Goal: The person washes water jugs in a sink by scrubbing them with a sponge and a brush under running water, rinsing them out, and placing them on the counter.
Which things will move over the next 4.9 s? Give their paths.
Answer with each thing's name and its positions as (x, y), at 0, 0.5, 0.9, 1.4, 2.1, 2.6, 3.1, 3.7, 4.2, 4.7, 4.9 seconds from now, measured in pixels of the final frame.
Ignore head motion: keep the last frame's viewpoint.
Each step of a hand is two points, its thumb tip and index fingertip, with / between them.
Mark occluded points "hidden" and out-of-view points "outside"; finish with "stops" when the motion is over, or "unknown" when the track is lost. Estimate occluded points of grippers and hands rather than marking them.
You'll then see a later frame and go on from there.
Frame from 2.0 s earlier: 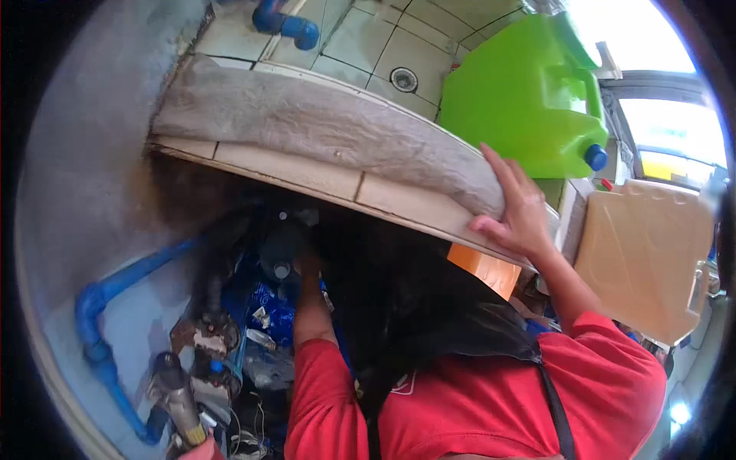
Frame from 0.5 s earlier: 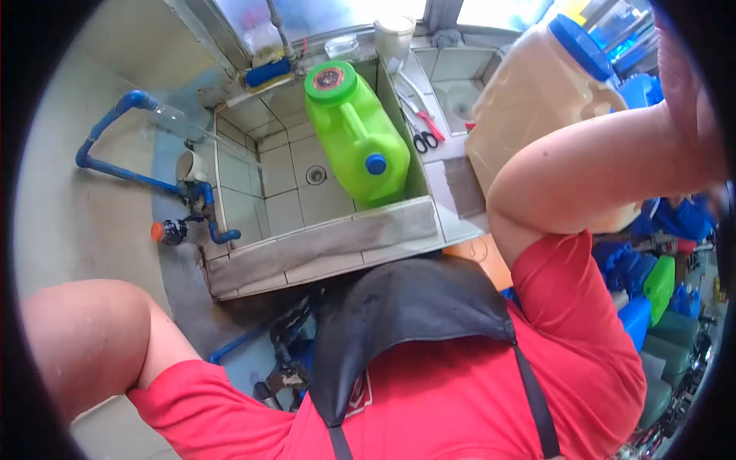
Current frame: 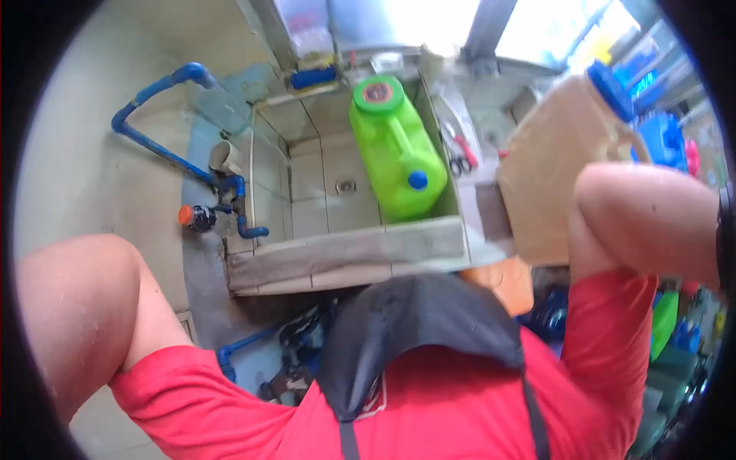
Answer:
lime green water jug: (398, 154) (398, 154) (398, 154) (398, 154) (380, 151) (332, 174) (340, 170) (352, 166) (348, 167) stops
large green screw cap: (378, 94) (378, 94) (378, 94) (378, 94) (378, 94) (289, 145) (310, 120) (329, 110) (329, 112) (338, 105) (347, 103)

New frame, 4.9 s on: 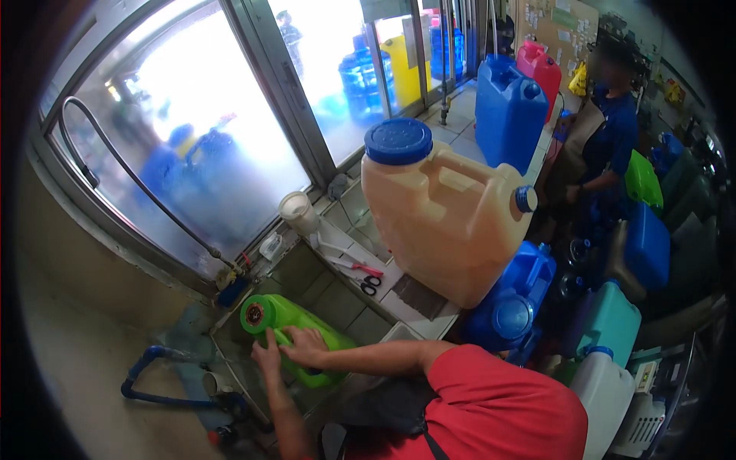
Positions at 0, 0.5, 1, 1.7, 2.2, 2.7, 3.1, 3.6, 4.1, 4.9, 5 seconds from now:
lime green water jug: (299, 337) (300, 334) (318, 304) (320, 296) (325, 293) stops
large green screw cap: (256, 314) (256, 314) (256, 314) (275, 265) (277, 264) (278, 264) (278, 264) (278, 264) (278, 264) (279, 261) (272, 255)
blue water jug: (512, 299) (512, 299) (512, 299) (505, 314) (554, 310) (600, 273) (471, 198) (232, 365) (275, 365) (273, 361) (268, 363)
left hand: (271, 330)/(257, 335) (294, 331)/(291, 326) (309, 293)/(308, 295) (311, 283)/(310, 286) (297, 285)/(299, 288) (285, 294)/(291, 292) (270, 313)/(285, 309) (225, 388)/(235, 383) (264, 364)/(256, 362) (257, 353)/(254, 356) (249, 364)/(252, 366)
right hand: (283, 347)/(286, 327) (335, 364)/(333, 351) (462, 364)/(461, 353) (530, 276)/(534, 281) (598, 293)/(604, 288) unknown

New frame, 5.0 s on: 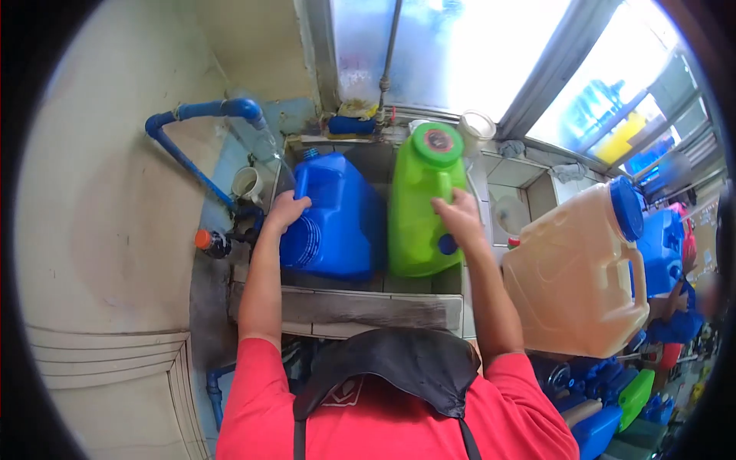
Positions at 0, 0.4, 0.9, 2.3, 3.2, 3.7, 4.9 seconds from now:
lime green water jug: (427, 207) (431, 189) (387, 202) (392, 208) (387, 196) (361, 173) (366, 213)
large green screw cap: (437, 143) (494, 103) (466, 141) (450, 147) (378, 121) (388, 103) (309, 153)
blue water jug: (330, 219) (329, 229) hidden (369, 257) stops
left hand: (307, 201)/(305, 204) (311, 192)/(308, 198) (294, 159)/(288, 159) (301, 165)/(299, 158) (309, 154)/(309, 144) (299, 153)/(291, 143) (315, 179)/(320, 122)
right hand: (434, 201)/(439, 199) (505, 203)/(498, 182) (460, 221)/(459, 216) (450, 244)/(449, 226) (403, 197)/(404, 186) (313, 147)/(321, 136) (360, 185)/(374, 188)

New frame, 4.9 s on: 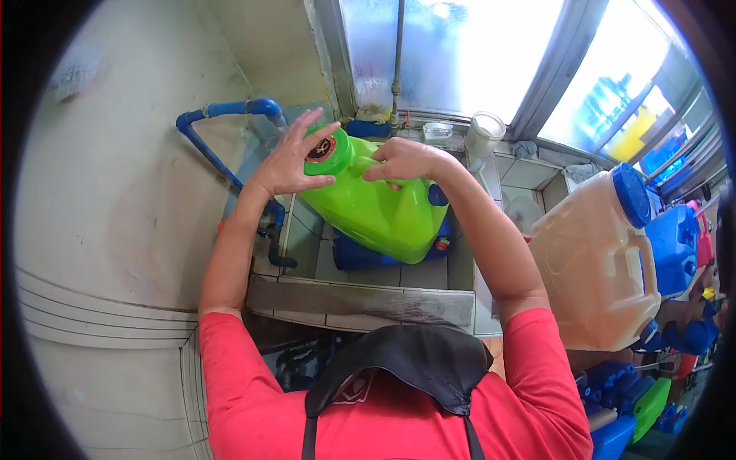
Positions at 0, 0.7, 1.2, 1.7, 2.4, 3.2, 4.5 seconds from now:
lime green water jug: (377, 205) (369, 208) (357, 204) (356, 202) (351, 208) (363, 196) (379, 196)
large green screw cap: (325, 151) (311, 152) (301, 149) (299, 148) (262, 161) (316, 167) (477, 304)
translucent round inner lid: hidden hidden hidden hidden (288, 149) (327, 103) (478, 304)
left hand: (329, 173)/(333, 121) (325, 136)/(309, 115) (307, 148)/(298, 116) (317, 154)/(284, 125) (247, 138)/(262, 139) (349, 191)/(282, 139) (350, 143)/(347, 150)
right hand: (370, 177)/(384, 181) (344, 186)/(357, 188) (332, 181)/(350, 176) (323, 177)/(318, 124) (308, 170)/(307, 164) (350, 88)/(349, 94) (473, 281)/(487, 275)

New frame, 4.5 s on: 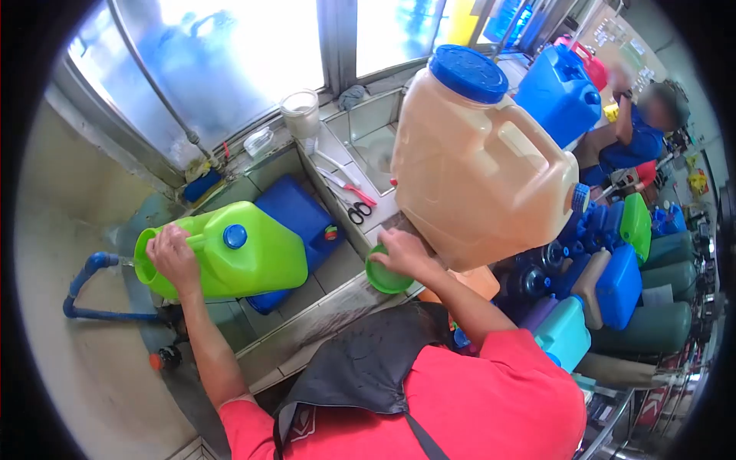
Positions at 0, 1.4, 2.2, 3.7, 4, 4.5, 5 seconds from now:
lime green water jug: (228, 253) (227, 256) (233, 254) (229, 206) (231, 179) (353, 156) (477, 150)
beige water jug with blue cap: (481, 167) (535, 131) (570, 108) stops
left hand: (174, 229)/(180, 233) (155, 228)/(150, 240) (205, 210)/(199, 217) (201, 208)/(212, 203) (223, 178)/(236, 174) (233, 137)/(254, 135) (495, 62)/(456, 74)
right hand: (370, 254)/(380, 240) (570, 98)/(573, 88) (299, 235)/(296, 245) (193, 146)/(205, 118) (201, 167)/(200, 78) (488, 184)/(483, 169) (406, 276)/(420, 261)

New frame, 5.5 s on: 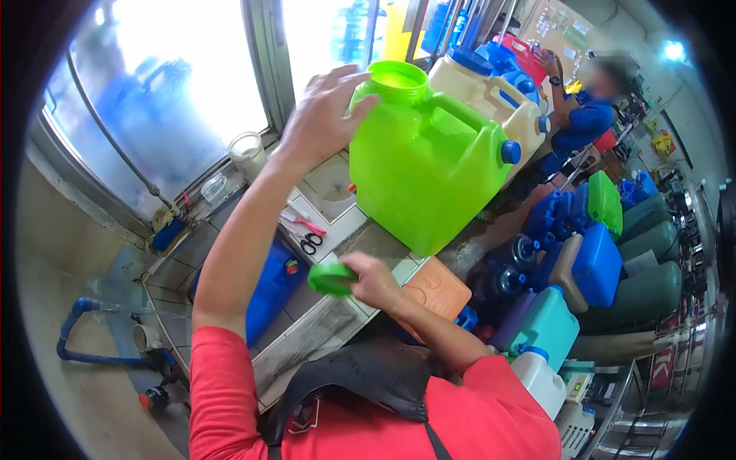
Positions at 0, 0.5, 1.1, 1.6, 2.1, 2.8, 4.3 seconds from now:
large green screw cap: (332, 278) (383, 70) (395, 74) stops
blue water jug: (268, 287) (268, 287) (246, 282) (255, 283) (189, 293) (189, 307) (202, 293)
knife with pink handle: (304, 223) (304, 223) (304, 223) (304, 223) (296, 220) (236, 228) (267, 215)
left hand: (374, 97)/(365, 76) (186, 265)/(180, 261) (214, 319)/(216, 327) (227, 315)/(235, 317) (179, 282)/(173, 270) (167, 291)/(149, 300) (170, 294)/(158, 290)
right hand: (345, 280)/(345, 264) (373, 87)/(398, 61) (259, 221)/(251, 200) (277, 306)/(270, 289) (297, 222)/(301, 221) (235, 233)/(238, 235) (273, 226)/(263, 217)

